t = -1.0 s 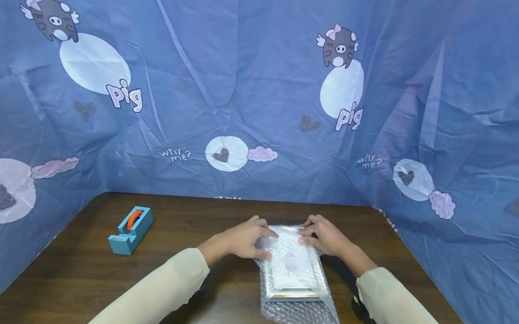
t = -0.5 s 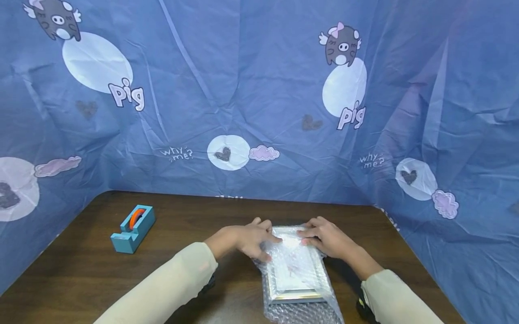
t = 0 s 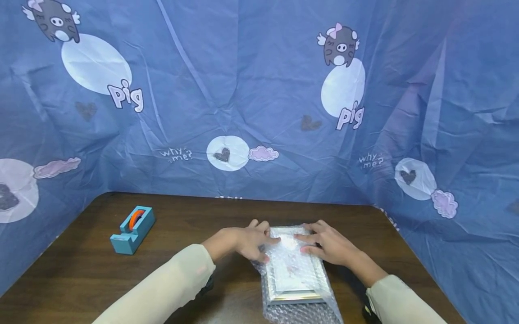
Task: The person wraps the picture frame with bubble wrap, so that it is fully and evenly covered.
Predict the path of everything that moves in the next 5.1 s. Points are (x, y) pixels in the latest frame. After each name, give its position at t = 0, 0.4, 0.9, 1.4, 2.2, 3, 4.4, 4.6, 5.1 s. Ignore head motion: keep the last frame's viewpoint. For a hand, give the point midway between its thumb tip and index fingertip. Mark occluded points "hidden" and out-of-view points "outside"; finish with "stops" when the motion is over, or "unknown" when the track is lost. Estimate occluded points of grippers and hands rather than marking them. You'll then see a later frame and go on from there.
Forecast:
silver picture frame: (294, 264) (294, 263) (289, 259) (274, 248) (263, 238) (264, 239) (268, 239) stops
bubble wrap sheet: (296, 273) (296, 272) (291, 270) (277, 261) (265, 254) (265, 253) (268, 241) stops
left hand: (272, 246) (272, 244) (268, 240) (255, 230) (248, 225) (248, 227) (252, 230) (258, 237) (260, 241)
right hand: (293, 239) (293, 238) (289, 234) (277, 225) (268, 219) (278, 231) (287, 243) stops

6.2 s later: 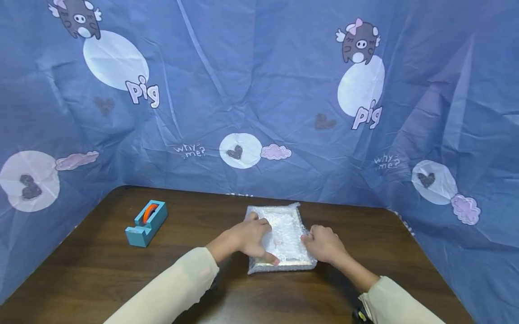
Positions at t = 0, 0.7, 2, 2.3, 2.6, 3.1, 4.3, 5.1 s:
left hand: (271, 242) (273, 238) (272, 237) (273, 237) (273, 234) (238, 213) (139, 220) (148, 223)
right hand: (302, 237) (294, 230) (281, 224) stops

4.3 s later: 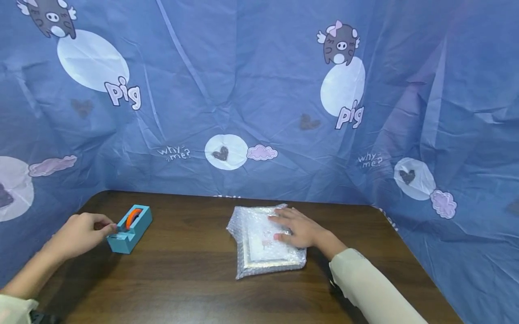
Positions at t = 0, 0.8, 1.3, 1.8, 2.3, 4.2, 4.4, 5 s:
piece of clear tape: hidden hidden (124, 227) (123, 229) (120, 233) (120, 251) (146, 250) (231, 236)
left hand: (121, 226) (131, 228) (129, 225) (129, 226) (126, 229) (126, 253) (153, 254) (228, 242)

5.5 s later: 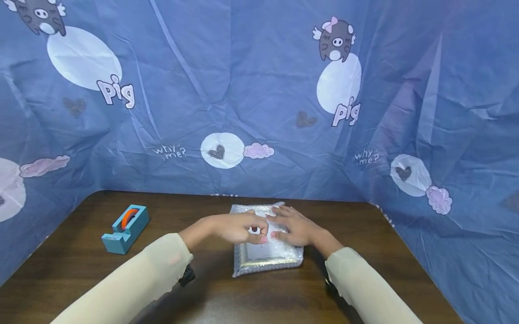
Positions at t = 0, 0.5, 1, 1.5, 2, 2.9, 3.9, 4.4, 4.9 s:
piece of clear tape: (264, 234) (265, 239) hidden hidden hidden (253, 232) (251, 227) stops
left hand: (258, 238) (259, 241) (261, 243) (263, 235) (258, 238) (249, 232) stops

